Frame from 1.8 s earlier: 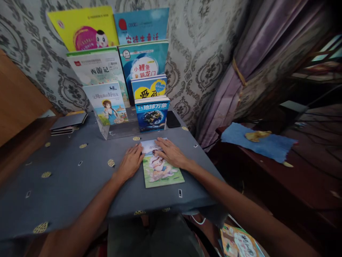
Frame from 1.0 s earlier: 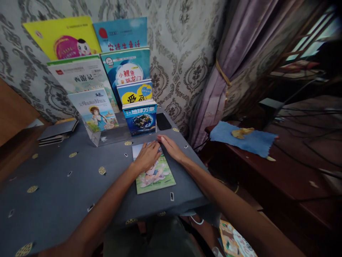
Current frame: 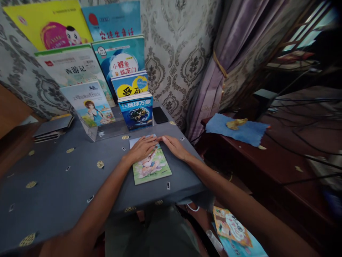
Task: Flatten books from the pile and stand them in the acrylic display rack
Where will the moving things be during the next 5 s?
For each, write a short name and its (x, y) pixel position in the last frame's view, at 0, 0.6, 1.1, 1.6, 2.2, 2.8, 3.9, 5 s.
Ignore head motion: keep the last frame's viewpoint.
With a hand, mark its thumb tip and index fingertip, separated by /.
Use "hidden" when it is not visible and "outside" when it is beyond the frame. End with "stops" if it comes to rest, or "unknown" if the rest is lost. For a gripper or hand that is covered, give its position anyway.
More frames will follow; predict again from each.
picture book with boy playing guitar on cover: (150, 159) (149, 158) (149, 157) (148, 157) (148, 156) (147, 158) (149, 158) (112, 141)
left hand: (155, 147)/(159, 143) (156, 156)/(161, 150) (161, 177)/(170, 173) (162, 181)/(170, 177) (150, 188)/(158, 181) (136, 192)/(142, 188) (139, 159)/(137, 149) (92, 133)/(99, 133)
right hand: (161, 137)/(155, 142) (161, 138)/(156, 143) (161, 139)/(156, 143) (176, 178)/(165, 173) (175, 183)/(165, 175) (141, 204)/(135, 182) (148, 152)/(148, 144) (124, 137)/(127, 141)

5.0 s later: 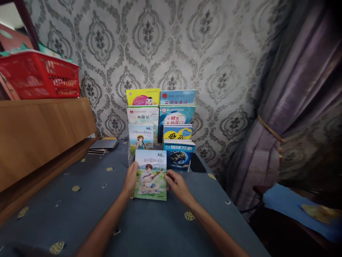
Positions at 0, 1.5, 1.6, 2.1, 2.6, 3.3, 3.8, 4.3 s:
picture book with boy playing guitar on cover: (151, 175) (142, 142) stops
left hand: (138, 161)/(140, 162) (127, 135)/(129, 134) (127, 136)/(129, 133) (129, 138)/(132, 136) (132, 140)/(133, 138) (132, 142)/(130, 135) (130, 134)/(132, 137) (130, 135)/(131, 137)
right hand: (164, 175)/(164, 180) (154, 143)/(151, 139) (154, 144)/(151, 138) (151, 146)/(157, 134) (152, 146)/(158, 133) (150, 150)/(154, 139) (149, 146)/(151, 136) (150, 147)/(151, 140)

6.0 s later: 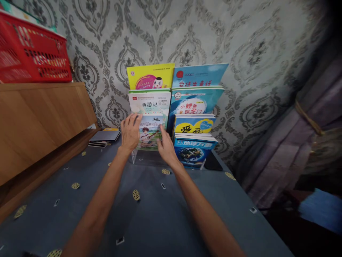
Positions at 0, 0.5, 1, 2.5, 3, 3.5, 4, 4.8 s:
left hand: (138, 125)/(143, 115) (136, 124)/(142, 115) (136, 126)/(144, 114) (134, 124)/(138, 113) (132, 121)/(131, 118) (131, 121)/(130, 119) (124, 131)/(124, 127) (115, 153)/(114, 149)
right hand: (158, 139)/(160, 122) (163, 132)/(161, 119) (198, 120)/(194, 105) (189, 123)/(180, 116) (163, 133)/(159, 124) (164, 133)/(161, 123) (157, 138)/(151, 133) (120, 187)/(118, 180)

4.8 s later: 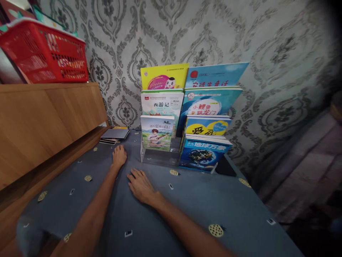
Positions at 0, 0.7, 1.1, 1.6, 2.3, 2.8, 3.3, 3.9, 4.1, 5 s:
plain gray notebook: (115, 133) (116, 133) (116, 132) (115, 132) (114, 133) (113, 136) (110, 145) (113, 156) (114, 157) (121, 181)
left hand: (124, 151)/(123, 147) (125, 140)/(124, 136) (127, 139)/(127, 137) (123, 139)/(123, 139) (118, 142)/(119, 140) (115, 144)/(117, 141) (116, 153)/(116, 153) (117, 153)/(115, 150) (118, 152)/(115, 150) (123, 168)/(127, 161)
right hand: (129, 183)/(127, 177) (129, 183)/(128, 178) (129, 183)/(128, 178) (129, 182)/(129, 178) (129, 182)/(128, 178) (129, 182)/(128, 177) (129, 183)/(127, 177) (137, 198)/(132, 190) (153, 208)/(146, 200) (166, 201)/(158, 199)

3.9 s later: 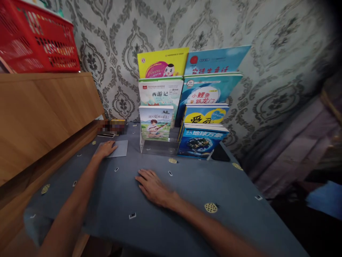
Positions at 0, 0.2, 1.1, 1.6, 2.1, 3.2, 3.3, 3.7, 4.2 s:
plain gray notebook: (113, 148) (114, 149) (120, 170) (124, 174) (150, 188) (172, 191) (176, 193) (201, 208) (208, 212)
left hand: (117, 146)/(115, 143) (117, 145)/(114, 143) (124, 159)/(127, 152) (127, 161)/(125, 155) (138, 176)/(137, 168) (161, 188)/(158, 180) (163, 190)/(160, 181) (179, 197)/(178, 189) (182, 197)/(181, 197)
right hand: (139, 186)/(134, 179) (155, 194)/(147, 186) (167, 187)/(159, 185) (174, 179)/(167, 177) (186, 170)/(179, 165) (195, 166)/(188, 162) (194, 167)/(188, 165) (180, 179)/(172, 176) (184, 185)/(175, 177)

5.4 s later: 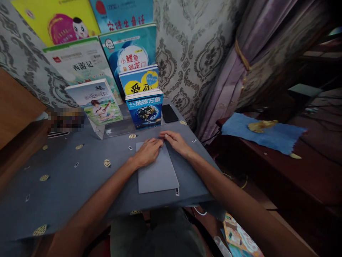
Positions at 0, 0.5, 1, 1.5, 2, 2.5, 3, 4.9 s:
plain gray notebook: (156, 166) (155, 164) (155, 164) (155, 155) (155, 151) (156, 151) (155, 151) (165, 151)
left hand: (158, 149)/(163, 149) (163, 170)/(171, 166) (166, 193)/(175, 181) (160, 180)/(165, 166) (140, 148)/(141, 140) (142, 150)/(141, 140) (141, 152)/(143, 144) (138, 165)/(142, 165)
right hand: (164, 135)/(157, 134) (162, 140)/(156, 138) (161, 143)/(156, 140) (160, 142)/(154, 140) (148, 161)/(141, 157) (151, 193)/(145, 170) (169, 178)/(164, 161) (186, 157)/(172, 157)

